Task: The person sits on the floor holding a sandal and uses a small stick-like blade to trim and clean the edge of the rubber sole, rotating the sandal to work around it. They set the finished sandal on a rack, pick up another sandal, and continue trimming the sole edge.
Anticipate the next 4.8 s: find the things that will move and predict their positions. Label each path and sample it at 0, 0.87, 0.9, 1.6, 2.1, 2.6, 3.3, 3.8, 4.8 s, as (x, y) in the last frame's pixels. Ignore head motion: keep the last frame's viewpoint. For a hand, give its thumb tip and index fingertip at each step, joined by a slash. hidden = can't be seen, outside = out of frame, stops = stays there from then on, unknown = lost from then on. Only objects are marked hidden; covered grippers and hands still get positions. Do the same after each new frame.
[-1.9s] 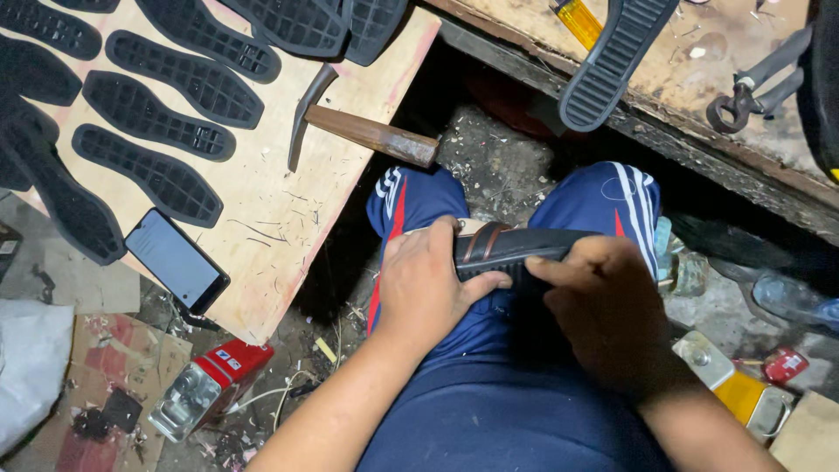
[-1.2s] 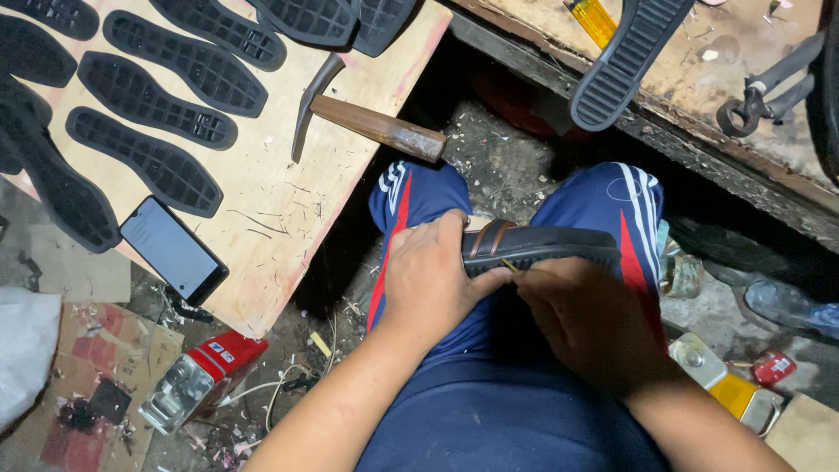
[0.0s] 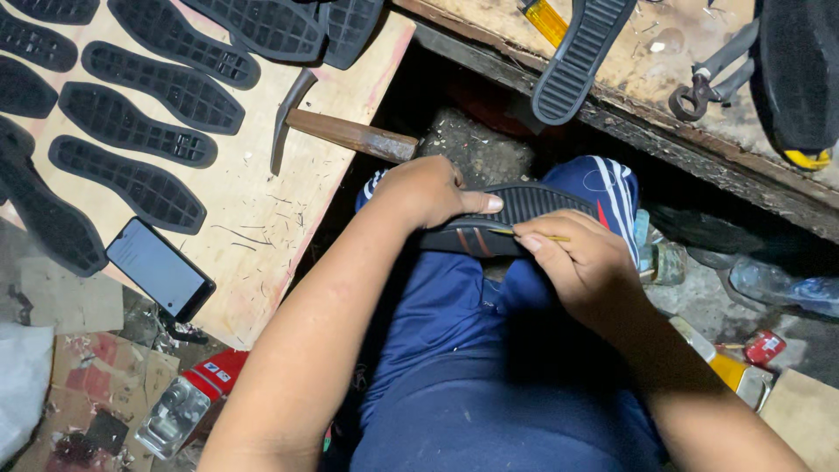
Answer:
black sandal with brown straps and pink underside: (482, 241) (471, 243) (470, 243) (486, 239) (490, 241) (497, 241) (507, 231) stops
black ribbed rubber sole: (498, 207) (493, 208) (492, 207) (502, 207) (506, 208) (516, 209) (519, 259) (516, 257) (502, 257)
thin yellow stick blade: (531, 235) (498, 230) (497, 230) (568, 231) (561, 247) (635, 228) (640, 262) (603, 260) (518, 255)
left hand: (498, 211)/(452, 204) (494, 210)/(442, 208) (494, 209)/(441, 208) (508, 201)/(445, 202) (509, 199)/(448, 206) (517, 200)/(457, 208) (516, 268)/(483, 219) (522, 265)/(506, 206) (525, 270)/(503, 216)
right hand: (535, 240)/(527, 233) (501, 236)/(492, 229) (497, 235)/(489, 228) (566, 230)/(558, 227) (548, 249)/(550, 244) (603, 225)/(604, 205) (597, 263)/(605, 238) (592, 271)/(612, 241) (539, 276)/(528, 261)

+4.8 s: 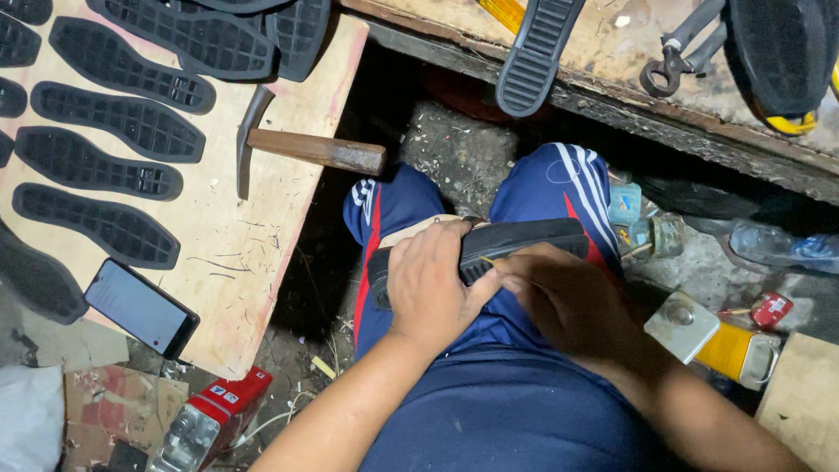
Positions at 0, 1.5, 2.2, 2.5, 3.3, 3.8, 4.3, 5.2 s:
black sandal with brown straps and pink underside: (478, 240) (524, 248) (524, 248) (526, 245) (533, 248) (452, 293) (265, 360) (236, 341)
black ribbed rubber sole: (475, 266) (525, 269) (523, 269) (525, 267) (532, 269) (475, 324) (254, 400) (229, 379)
thin yellow stick blade: (490, 262) (623, 255) (579, 283) (593, 278) hidden hidden hidden (341, 361)
left hand: (500, 276)/(471, 225) (568, 280)/(538, 230) (563, 278)/(535, 235) (567, 275)/(537, 236) (571, 276)/(539, 239) (473, 372)/(433, 292) (195, 392)/(196, 349) (130, 353)/(129, 337)
right hand: (514, 281)/(501, 266) (589, 271)/(604, 228) (569, 292)/(568, 274) (592, 292)/(588, 273) (683, 276)/(669, 264) (486, 344)/(478, 271) (373, 380)/(346, 357) (336, 400)/(324, 332)

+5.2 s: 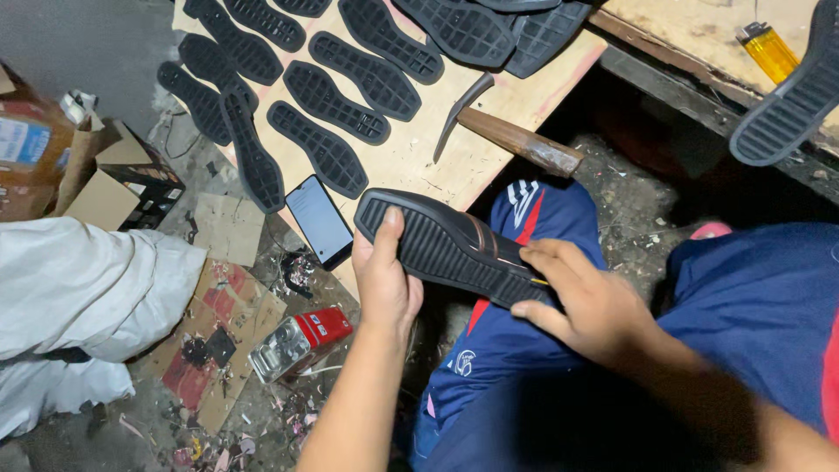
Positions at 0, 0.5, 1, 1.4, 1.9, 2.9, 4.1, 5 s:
black sandal with brown straps and pink underside: (465, 233) (459, 232) (459, 232) (456, 231) (518, 238) (568, 251) (627, 282) (627, 293)
black ribbed rubber sole: (448, 260) (443, 258) (445, 259) (449, 248) (509, 251) (573, 291) (631, 312) (631, 322)
thin yellow stick blade: (537, 282) (527, 284) (526, 287) (561, 264) (644, 294) (640, 325) (704, 345) (645, 335)
left hand: (394, 212)/(393, 202) (378, 219)/(383, 214) (381, 218)/(381, 210) (372, 215)/(380, 215) (435, 199)/(445, 201) (598, 284)/(574, 221) (675, 326)/(669, 269) (671, 338)/(669, 277)
right hand: (522, 310)/(530, 254) (515, 312)/(518, 250) (514, 312)/(519, 251) (530, 293)/(529, 237) (597, 312)/(602, 252) (611, 356)/(622, 297) (826, 385)/(800, 348) (692, 404)/(694, 377)

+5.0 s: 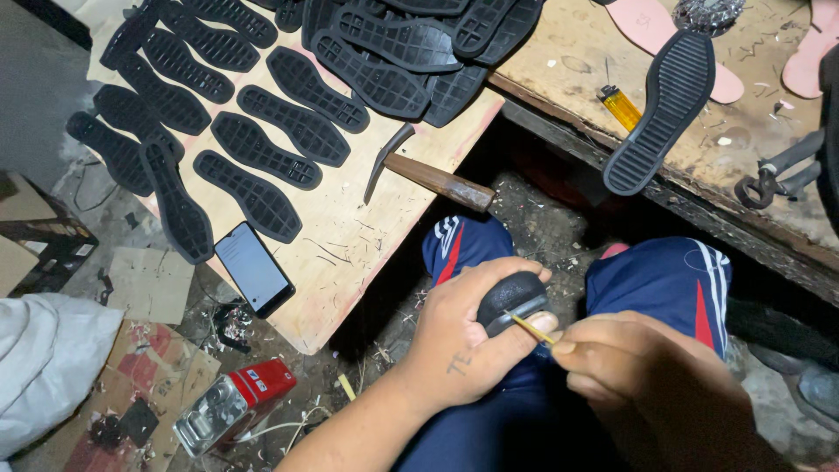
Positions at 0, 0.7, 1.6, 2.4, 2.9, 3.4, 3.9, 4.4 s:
black sandal with brown straps and pink underside: (511, 294) (493, 291) (449, 298) (416, 281) (412, 277) (414, 274) (440, 274) (515, 263)
black ribbed rubber sole: (516, 317) (498, 315) (432, 324) (401, 311) (393, 307) (393, 303) (434, 309) (539, 289)
thin yellow stick blade: (532, 329) (532, 317) (459, 322) (454, 323) (420, 299) (436, 309) (518, 316) (596, 267)
left hand: (546, 327)/(539, 277) (523, 319)/(519, 272) (444, 325)/(430, 272) (363, 288)/(356, 256) (354, 283)/(349, 252) (349, 278)/(347, 248) (431, 296)/(410, 221) (542, 357)/(494, 228)
right hand: (571, 381)/(569, 357) (563, 372)/(567, 344) (495, 386)/(483, 361) (473, 372)/(468, 347) (455, 354)/(439, 321) (459, 354)/(447, 332) (498, 326)/(496, 281) (545, 297)/(554, 233)

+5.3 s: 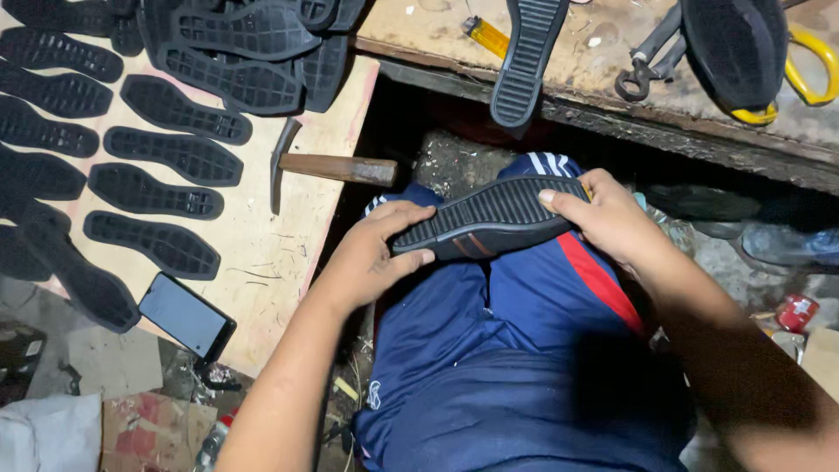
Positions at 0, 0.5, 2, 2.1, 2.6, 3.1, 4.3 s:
black sandal with brown straps and pink underside: (485, 244) (483, 268) (498, 234) (500, 234) (501, 248) (497, 252) (494, 254)
black ribbed rubber sole: (490, 214) (488, 238) (502, 252) (504, 253) (511, 263) (508, 266) (503, 269)
thin yellow stick blade: (589, 191) (584, 217) (599, 249) (596, 251) (581, 265) (564, 269) (575, 268)
left hand: (429, 269)/(433, 218) (421, 289)/(425, 245) (584, 239)/(560, 217) (583, 238)/(558, 219) (559, 266)/(532, 236) (558, 271)/(535, 242) (553, 270)/(527, 239)
right hand: (550, 198)/(569, 198) (543, 228)/(568, 208) (563, 257)/(588, 204) (575, 268)/(593, 211) (621, 302)/(619, 285) (595, 296)/(589, 285) (590, 314)/(593, 295)

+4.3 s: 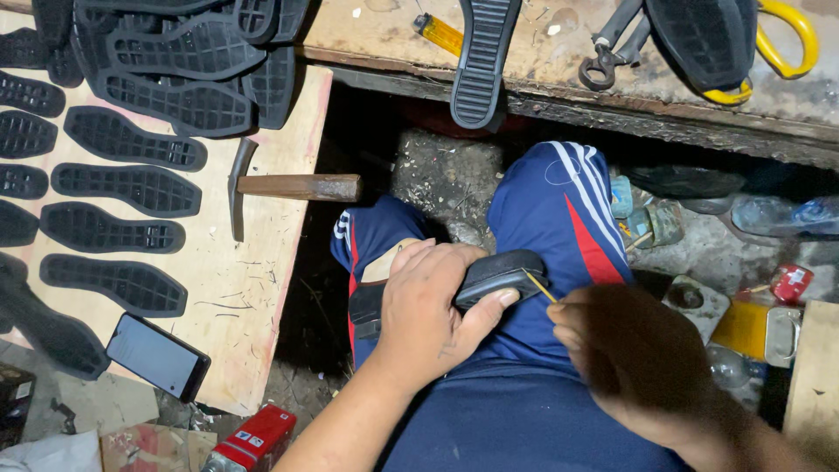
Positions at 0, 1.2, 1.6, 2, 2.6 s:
black sandal with brown straps and pink underside: (448, 283) (466, 274) (419, 278) (419, 272) (430, 246)
black ribbed rubber sole: (459, 299) (500, 220) (562, 259) (563, 250) (551, 224)
thin yellow stick blade: (541, 287) hidden (603, 311) (621, 296) (568, 328)
left hand: (513, 296)/(483, 263) (365, 232)/(423, 208) (345, 246)/(355, 212) (316, 241)/(333, 208) (322, 227)/(344, 198)
right hand: (561, 336)/(561, 317) (549, 318)/(555, 245) (561, 322)/(590, 285) (584, 310)/(605, 253) (587, 234)/(489, 261)

